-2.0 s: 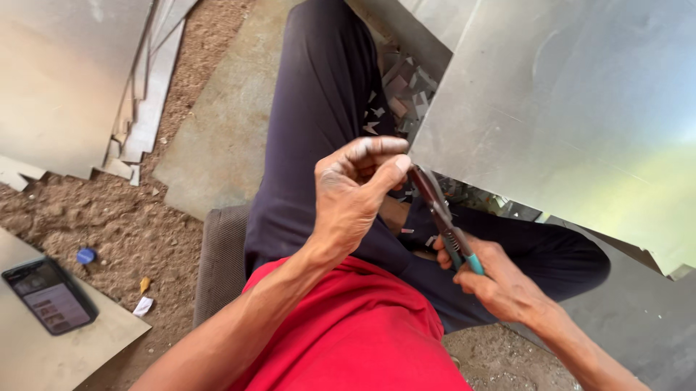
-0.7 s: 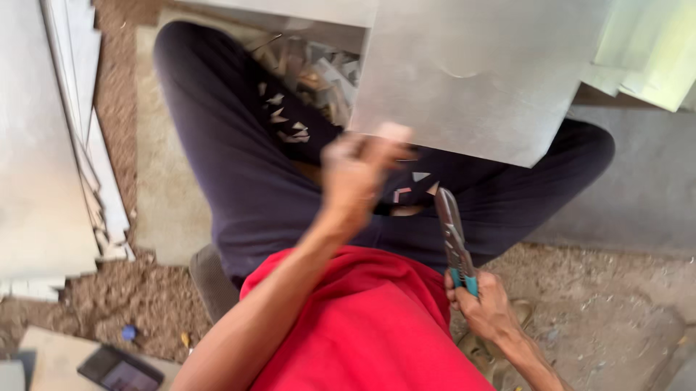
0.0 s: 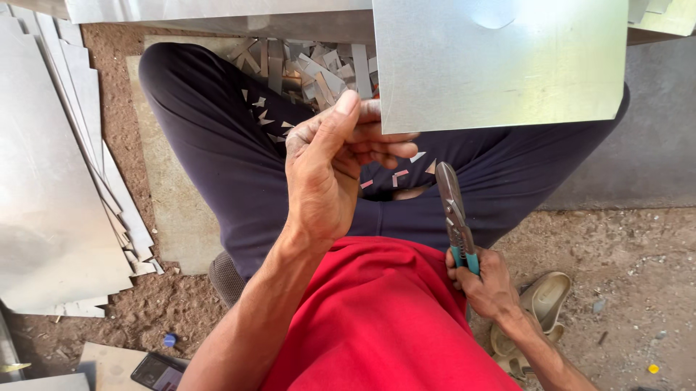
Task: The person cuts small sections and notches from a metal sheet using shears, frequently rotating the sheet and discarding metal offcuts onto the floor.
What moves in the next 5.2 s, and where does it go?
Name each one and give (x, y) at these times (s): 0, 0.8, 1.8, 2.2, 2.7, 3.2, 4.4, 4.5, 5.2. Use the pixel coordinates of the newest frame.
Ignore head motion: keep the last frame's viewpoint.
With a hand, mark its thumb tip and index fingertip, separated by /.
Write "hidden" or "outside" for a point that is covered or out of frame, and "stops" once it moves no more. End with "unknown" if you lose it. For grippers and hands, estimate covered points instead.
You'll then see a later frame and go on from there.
metal shears with teal handles: (458, 225) (453, 212) (361, 161) (362, 158) (455, 192) (450, 186) (442, 185) (461, 180) (411, 130)
silver metal sheet: (500, 61) (302, 65) (245, 85) (259, 89) (324, 85) (344, 101) (308, 55) (302, 53) (331, 45)
left hand: (344, 103)/(382, 114) (300, 121)/(305, 125) (244, 152)/(241, 132) (234, 143)/(241, 142) (386, 111)/(405, 118) (417, 122)/(426, 122) (325, 103)/(319, 101) (348, 105)/(333, 100) (318, 124)/(289, 93)
right hand: (462, 268)/(451, 268) (461, 256)/(450, 257) (393, 214)/(371, 199) (393, 200)/(386, 198) (444, 252)/(424, 221) (433, 253)/(418, 212) (459, 221)/(456, 218) (464, 222)/(457, 220) (450, 177)/(420, 158)

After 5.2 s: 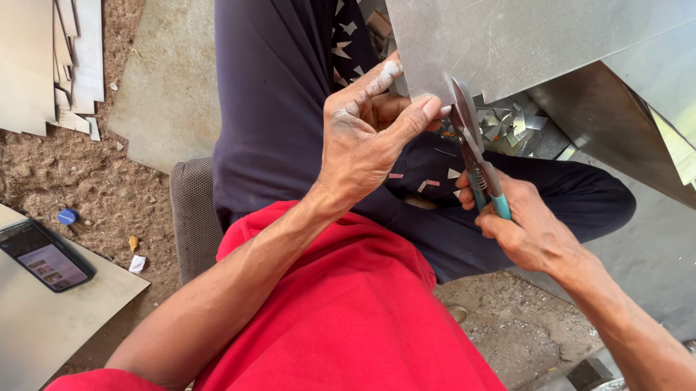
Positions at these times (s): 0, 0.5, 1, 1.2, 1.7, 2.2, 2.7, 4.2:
metal shears with teal handles: (476, 157) (474, 162) (452, 177) (456, 174) (464, 227) (450, 222) (451, 221) (468, 232)
silver metal sheet: (500, 38) (501, 49) (502, 76) (508, 72) (490, 53) (465, 11) outside (507, 110)
left hand: (426, 106)/(408, 48) (431, 109)/(430, 67) (454, 122)/(448, 111) (448, 123)/(450, 109) (446, 97)/(461, 58) (439, 76)/(448, 56) (420, 38)/(411, 56) (520, 184)/(513, 179)
right hand: (485, 221)/(463, 185) (474, 229)/(459, 198) (431, 241)/(423, 214) (435, 236)/(427, 222) (431, 273)/(421, 261) (419, 269)/(409, 257) (418, 258)/(410, 248) (431, 268)/(419, 258)

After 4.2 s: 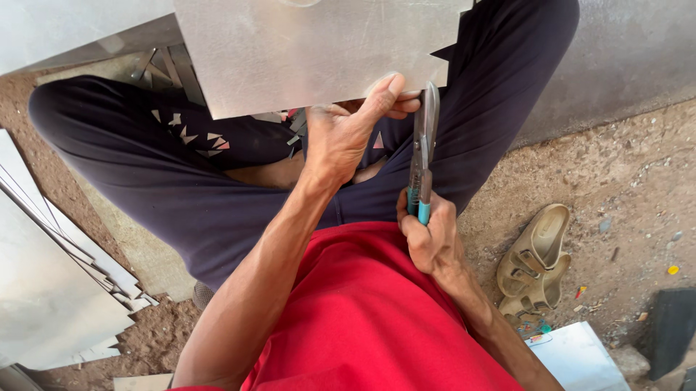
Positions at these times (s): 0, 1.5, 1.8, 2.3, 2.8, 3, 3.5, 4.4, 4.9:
metal shears with teal handles: (422, 157) (424, 192) (426, 166) (342, 144) (345, 125) (380, 127) (440, 168) (361, 145) (452, 178)
silver metal sheet: (315, 49) outside outside outside outside outside (344, 5) (330, 44) (271, 43)
left hand: (392, 89)/(397, 84) (415, 27)/(420, 34) (251, 100)/(274, 101) (217, 156)/(208, 147) (208, 161)/(190, 166) (135, 64)/(160, 98) (347, 75)/(359, 90) (223, 87)/(238, 95) (374, 73)/(383, 83)
right hand: (411, 218)/(403, 215) (426, 216)/(425, 215) (436, 206)/(431, 210) (391, 188)/(367, 167) (392, 141)/(397, 139) (431, 145)/(438, 148) (461, 205)/(460, 208) (393, 194)/(393, 196) (439, 232)/(421, 209)

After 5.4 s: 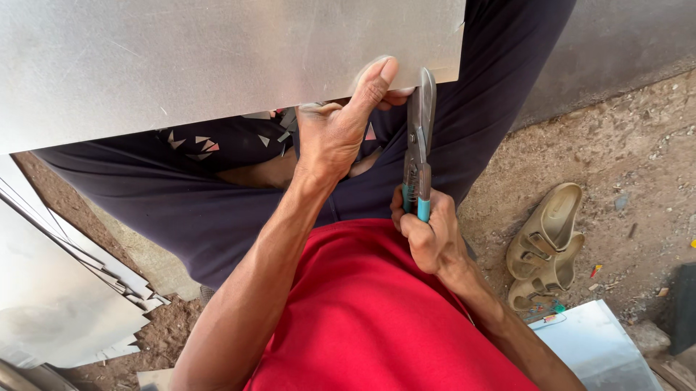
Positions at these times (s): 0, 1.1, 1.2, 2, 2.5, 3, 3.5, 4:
metal shears with teal handles: (419, 152) (380, 143) (378, 141) (435, 158) (431, 150) (431, 157) (379, 149) (332, 131)
silver metal sheet: (234, 56) (202, 86) (203, 85) outside outside outside outside outside
left hand: (387, 79)/(389, 67) (286, 144)/(252, 92) (278, 147)/(263, 105) (443, 75)/(437, 68) (418, 73)/(418, 71) (372, 105)/(367, 107) (54, 75)/(127, 107) outside
right hand: (409, 220)/(397, 215) (412, 192)/(405, 181) (411, 188)/(409, 182) (408, 218)/(393, 180) (422, 203)/(420, 197) (424, 211)/(416, 208) (398, 208)/(375, 190) (367, 196)/(348, 184)

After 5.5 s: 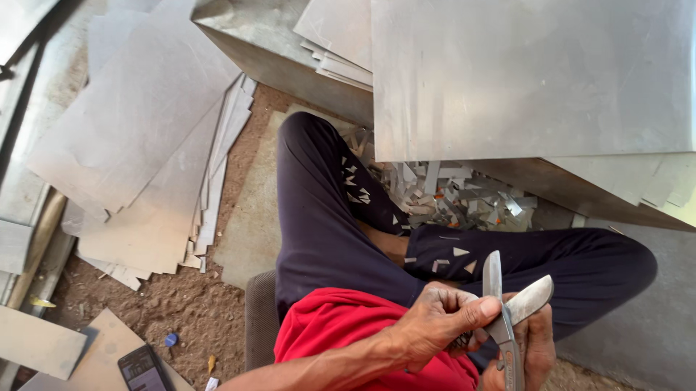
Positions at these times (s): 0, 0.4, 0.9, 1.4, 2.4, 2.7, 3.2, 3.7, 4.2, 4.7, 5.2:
metal shears with teal handles: (506, 331) (489, 305) (519, 298) (488, 244) (530, 335) (494, 329) (472, 296) (470, 298) (473, 316) (498, 319) (506, 320)
silver metal sheet: (533, 78) (533, 78) (505, 88) (472, 123) (484, 151) (516, 184) (529, 203) (521, 216) (516, 218) (437, 190) (441, 194)
left hand: (489, 301)/(483, 333) (470, 272)/(478, 300) (391, 156)/(395, 153) (392, 207)/(389, 194) (415, 152)/(417, 181) (469, 218)/(475, 225) (456, 220)/(459, 217) (458, 225)/(460, 223) (445, 166)/(444, 183) (513, 246)/(513, 247) (513, 252)/(513, 256)
right hand: (522, 332)/(526, 307) (521, 319)/(489, 289) (495, 308)/(489, 296) (530, 289)/(499, 267) (526, 389)/(515, 387) outside/(482, 371) (453, 354)/(445, 341) (453, 358)/(445, 346) (463, 375)/(450, 359) (469, 372)/(456, 344) (478, 372)/(468, 358)

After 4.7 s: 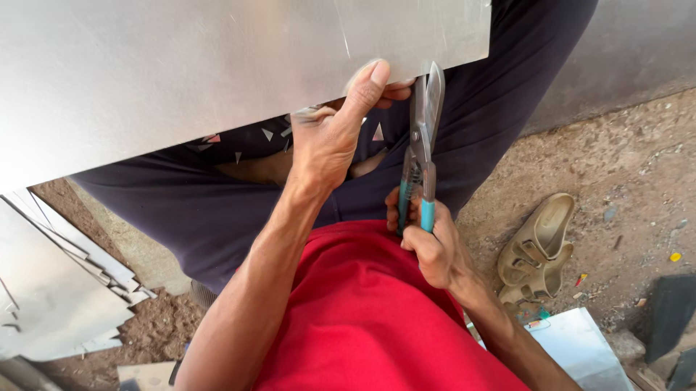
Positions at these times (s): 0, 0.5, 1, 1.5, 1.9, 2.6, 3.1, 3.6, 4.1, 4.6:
metal shears with teal handles: (421, 157) (428, 155) (434, 149) (377, 165) (344, 155) (345, 152) (438, 152) (429, 130) (420, 125) (426, 160)
silver metal sheet: (234, 67) (242, 71) (241, 68) (212, 12) (230, 28) (213, 23) (236, 23) outside (236, 22) outside
left hand: (382, 75)/(391, 68) (386, 84)/(395, 81) (389, 74)/(400, 66) (189, 129)/(187, 123) (232, 144)/(226, 144) (226, 150)/(195, 147) (196, 88)/(206, 80) (413, 47)/(413, 45) (409, 68)/(401, 56) (382, 49)/(370, 38)
right hand: (412, 234)/(394, 209) (420, 230)/(409, 217) (424, 227)/(412, 225) (413, 229)/(381, 200) (387, 232)/(355, 192) (371, 205)/(372, 204) (442, 214)/(433, 212) (407, 213)/(383, 171) (402, 205)/(384, 186) (417, 232)/(392, 196)

